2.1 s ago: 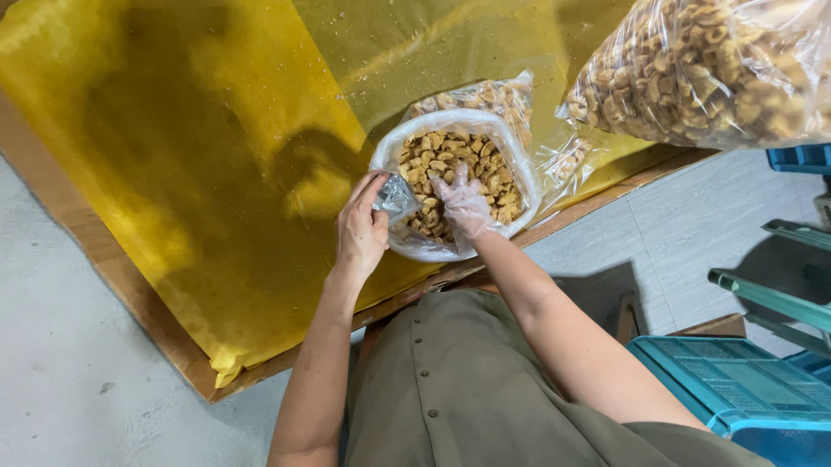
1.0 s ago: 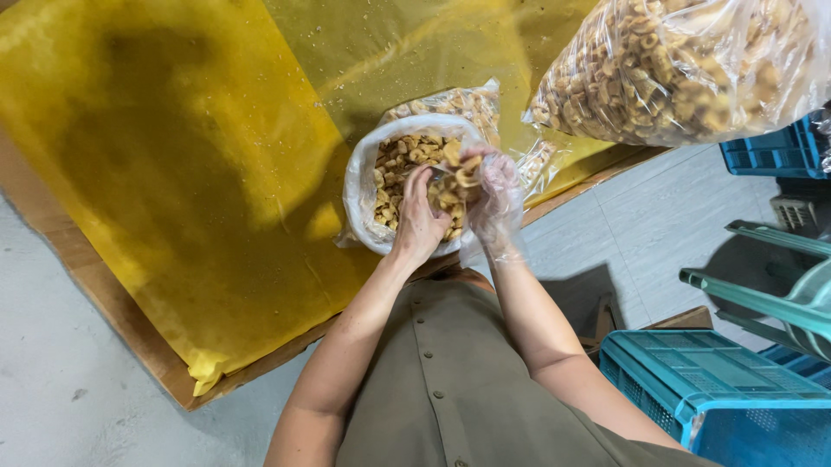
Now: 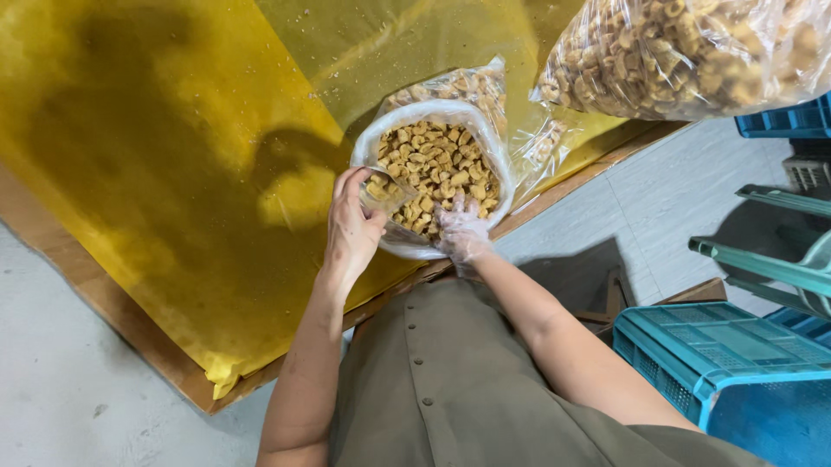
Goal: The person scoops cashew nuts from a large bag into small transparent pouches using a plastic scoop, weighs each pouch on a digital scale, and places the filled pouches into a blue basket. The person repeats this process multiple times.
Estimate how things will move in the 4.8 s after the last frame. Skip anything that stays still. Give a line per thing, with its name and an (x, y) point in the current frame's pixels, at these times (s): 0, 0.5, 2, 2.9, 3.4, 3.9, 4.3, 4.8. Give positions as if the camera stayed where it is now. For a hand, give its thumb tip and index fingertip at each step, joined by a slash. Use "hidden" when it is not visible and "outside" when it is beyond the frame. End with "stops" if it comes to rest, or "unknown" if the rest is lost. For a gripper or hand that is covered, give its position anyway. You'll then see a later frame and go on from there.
small transparent pouch: (387, 196) (383, 200) (464, 180) (360, 207) (344, 202) (378, 197) (441, 173) (462, 171)
left hand: (376, 212)/(364, 170) (376, 217)/(364, 176) (463, 195)/(449, 152) (345, 221)/(340, 174) (333, 229)/(329, 187) (367, 228)/(364, 175) (444, 199)/(428, 149) (453, 192)/(456, 155)
right hand: (433, 244)/(435, 199) (441, 230)/(435, 204) (484, 170)/(481, 144) (408, 177)/(402, 131) (401, 200)/(389, 171) (427, 171)/(430, 154) (480, 171)/(491, 145) (512, 147)/(533, 134)

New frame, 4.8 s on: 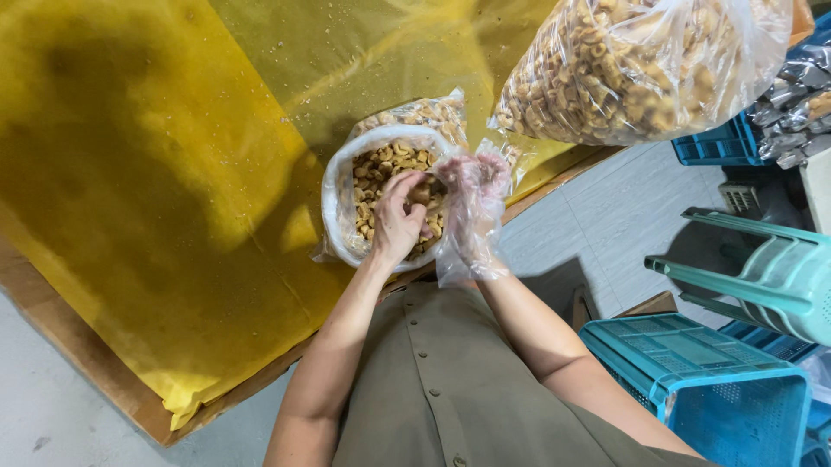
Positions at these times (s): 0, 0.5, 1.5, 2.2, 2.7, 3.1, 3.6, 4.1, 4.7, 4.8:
small transparent pouch: (426, 195) (390, 208) (396, 194) (400, 199) (450, 209) (577, 322) outside outside outside outside
left hand: (419, 214)/(420, 180) (376, 221)/(383, 185) (382, 208)/(388, 167) (380, 210)/(389, 174) (429, 213)/(453, 182) (562, 318)/(591, 312) outside outside outside outside
right hand: (463, 169)/(480, 158) (459, 184)/(455, 175) (431, 209)/(431, 183) (464, 171)/(459, 164) (492, 209)/(492, 203) (610, 331)/(615, 327) outside outside outside outside

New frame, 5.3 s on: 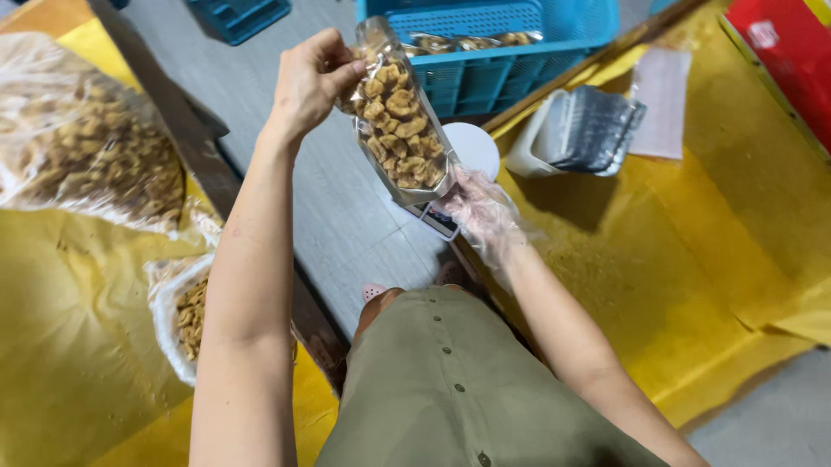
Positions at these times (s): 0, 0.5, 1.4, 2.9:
small transparent pouch: (399, 119) (280, 183) (175, 272) (265, 338)
left hand: (360, 67)/(350, 63) (212, 153)/(219, 161) (23, 385)/(13, 386) (204, 276)/(207, 267)
right hand: (459, 172)/(449, 165) (348, 194)/(334, 191) (266, 246)/(253, 253) (219, 272)/(224, 268)

